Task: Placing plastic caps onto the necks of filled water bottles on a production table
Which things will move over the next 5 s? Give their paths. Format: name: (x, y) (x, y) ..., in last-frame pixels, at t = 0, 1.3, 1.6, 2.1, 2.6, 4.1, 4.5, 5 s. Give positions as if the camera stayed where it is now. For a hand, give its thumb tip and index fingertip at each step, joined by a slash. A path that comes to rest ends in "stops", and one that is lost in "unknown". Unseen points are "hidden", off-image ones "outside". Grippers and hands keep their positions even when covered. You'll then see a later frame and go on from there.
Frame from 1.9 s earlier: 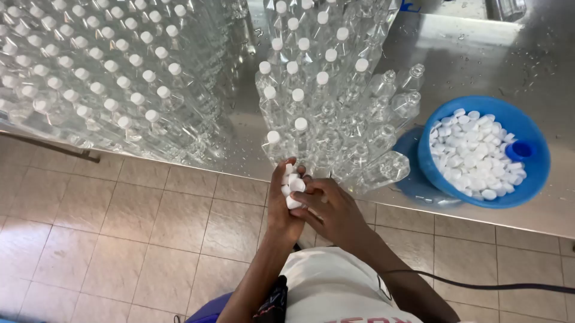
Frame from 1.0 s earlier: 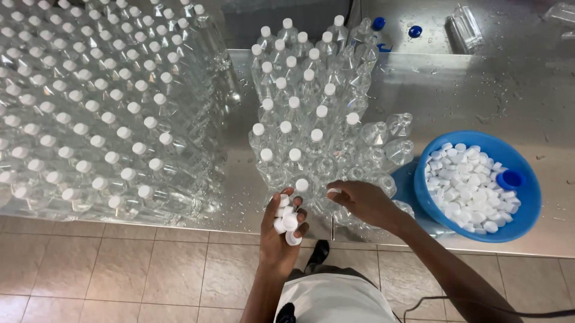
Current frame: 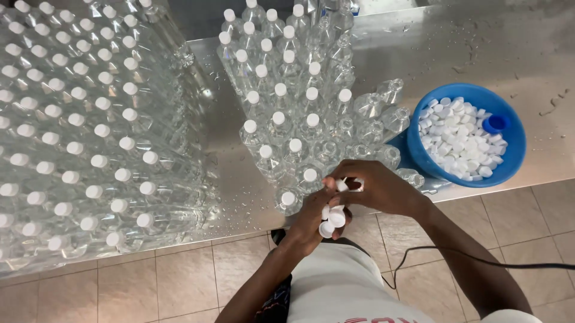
handful of white caps: (332, 220) (304, 189) (325, 201) (305, 188) (272, 187) (280, 192) (261, 182) (250, 196)
white bottle cap: (342, 185) (332, 145) stops
white bottle cap: hidden hidden (323, 176) (359, 115) (349, 122) stops
white bottle cap: hidden hidden hidden hidden hidden (306, 177) (364, 74) (313, 42)
left hand: (332, 179)/(349, 201) (296, 156)/(319, 159) (312, 153)/(344, 176) (295, 156)/(319, 154) (270, 168)/(269, 157) (283, 167)/(281, 162) (259, 164)/(256, 156) (248, 180)/(240, 173)
right hand: (330, 204)/(329, 190) (328, 140)/(328, 128) (322, 182)/(315, 173) (356, 125)/(355, 102) (352, 118)/(343, 118) (299, 192)/(309, 170) (349, 78)/(355, 72) (298, 53)/(314, 47)

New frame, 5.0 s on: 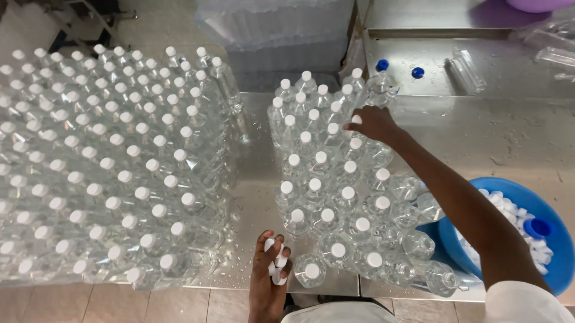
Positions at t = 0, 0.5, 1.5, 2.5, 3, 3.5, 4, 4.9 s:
handful of white caps: (277, 262) (277, 264) (327, 259) (274, 269) (279, 258) (301, 254) (324, 260) (275, 253)
white bottle cap: hidden hidden (320, 237) (375, 95) (372, 100) stops
white bottle cap: hidden hidden hidden hidden hidden hidden (331, 231) (393, 88)
left hand: (277, 245)/(271, 235) (280, 250)/(273, 236) (338, 260)/(313, 212) (263, 246)/(272, 245) (268, 240)/(277, 237) (288, 229)/(301, 231) (319, 225)/(327, 229) (262, 247)/(269, 240)
right hand: (342, 126)/(356, 123) (353, 119)/(351, 123) (320, 242)/(315, 235) (369, 97)/(370, 94) (369, 97)/(368, 100) (366, 94)/(380, 85) (330, 243)/(323, 231) (389, 87)/(386, 91)

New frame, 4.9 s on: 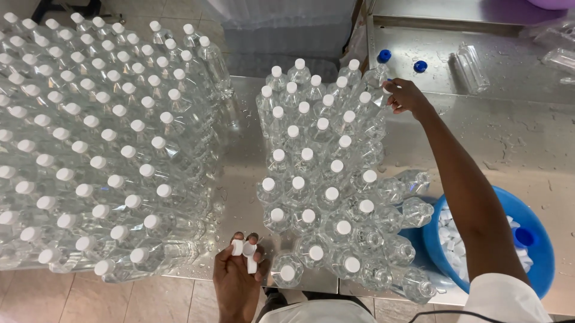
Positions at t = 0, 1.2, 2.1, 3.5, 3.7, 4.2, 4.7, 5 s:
handful of white caps: (245, 254) (312, 255) (264, 254) (276, 264) hidden hidden hidden hidden
white bottle cap: hidden (319, 209) (380, 65) stops
white bottle cap: hidden hidden hidden hidden (262, 251) (272, 244) (312, 238) (368, 161)
left hand: (233, 246)/(240, 240) (315, 229)/(328, 234) (265, 238)/(265, 234) (277, 228)/(294, 233) (261, 256)/(259, 234) (269, 243)/(262, 228) (311, 237)/(302, 219) (293, 236)/(290, 220)
right hand: (384, 83)/(381, 86) (321, 221)/(310, 206) (379, 59)/(375, 65) (374, 116)/(379, 119) (373, 114)/(375, 120) (380, 113)/(371, 119) (311, 253)/(306, 230) (363, 168)/(364, 153)

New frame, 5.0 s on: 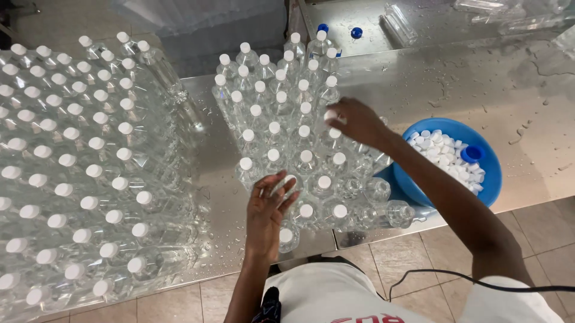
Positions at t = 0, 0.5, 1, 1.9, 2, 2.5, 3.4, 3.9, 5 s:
handful of white caps: hidden hidden hidden hidden hidden hidden (463, 163) (470, 159) (515, 148)
white bottle cap: (331, 116) (333, 102) (338, 99) (348, 85) stops
white bottle cap: hidden hidden hidden hidden hidden hidden (527, 170) (530, 178) (558, 191)
left hand: (281, 191)/(275, 179) (224, 223)/(228, 217) (281, 245)/(286, 240) (460, 188)/(444, 161) (457, 191)/(451, 164) (458, 185)/(452, 165) (463, 146)/(459, 145) (472, 142)/(469, 137) (517, 150)/(531, 135)
right hand: (328, 124)/(325, 110) (329, 99)/(330, 104) (335, 98)/(336, 89) (474, 299)/(472, 291) (483, 289)/(484, 281) (489, 243)/(484, 237) (507, 176)/(509, 158) (509, 182)/(502, 172) (517, 199)/(511, 191)

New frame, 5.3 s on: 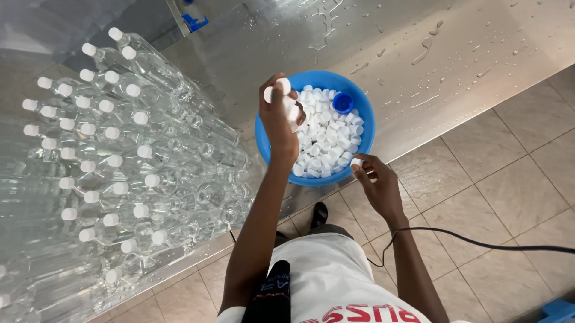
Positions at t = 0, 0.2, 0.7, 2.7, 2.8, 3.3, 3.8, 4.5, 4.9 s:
handful of white caps: (286, 101) (280, 115) (282, 127) outside outside (143, 274) (156, 256) (170, 244) (196, 251)
white bottle cap: (357, 162) (355, 163) (336, 163) (221, 98) (206, 118) (195, 111) stops
white bottle cap: hidden hidden hidden hidden hidden (143, 258) (190, 128) (183, 128) (175, 135)
left hand: (278, 84)/(283, 77) (268, 94)/(280, 84) (275, 106)/(287, 91) outside/(87, 309) outside/(102, 303) (136, 263)/(129, 234) (141, 241)/(153, 230) (153, 223)/(178, 204) (188, 219)/(215, 222)
right hand: (353, 167)/(356, 156) (351, 165)/(354, 155) (335, 170)/(335, 154) (212, 101)/(221, 70) (202, 123)/(205, 102) (131, 258)/(148, 256) (185, 127)/(185, 130) (178, 133)/(174, 123) (187, 234)/(187, 235)

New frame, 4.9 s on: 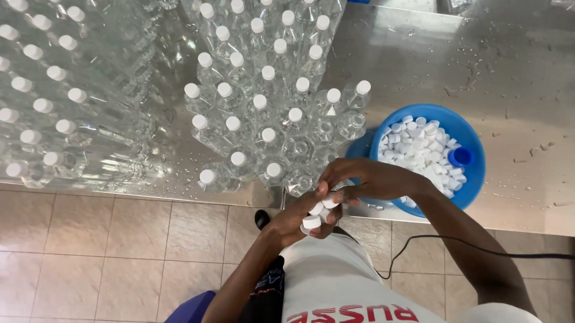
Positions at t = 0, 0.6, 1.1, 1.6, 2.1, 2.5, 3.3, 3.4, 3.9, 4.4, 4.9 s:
handful of white caps: (315, 215) (262, 219) (283, 196) (314, 210) (309, 202) (303, 201) (316, 204) (313, 201) (284, 205) (282, 193) (277, 195)
white bottle cap: (331, 200) (327, 127) stops
white bottle cap: hidden hidden hidden (315, 190) (361, 118) stops
white bottle cap: hidden hidden hidden hidden hidden hidden (327, 194) (343, 165) (333, 160) (336, 154) (332, 156)
left hand: (328, 183)/(348, 200) (254, 186)/(267, 210) (273, 164)/(298, 176) (300, 163)/(338, 192) (301, 167)/(325, 179) (295, 169)/(314, 180) (322, 169)/(329, 184) (314, 174)/(323, 181) (291, 189)/(295, 180) (311, 193)/(295, 175) (304, 187)/(291, 174)
right hand: (334, 198)/(323, 197) (327, 133)/(321, 119) (329, 125)/(328, 115) (319, 190)/(317, 186) (364, 108)/(359, 110) (360, 110)/(355, 113) (323, 208)/(321, 186) (338, 176)/(335, 154) (330, 159)/(323, 152) (331, 156)/(331, 145) (301, 179)/(291, 174)

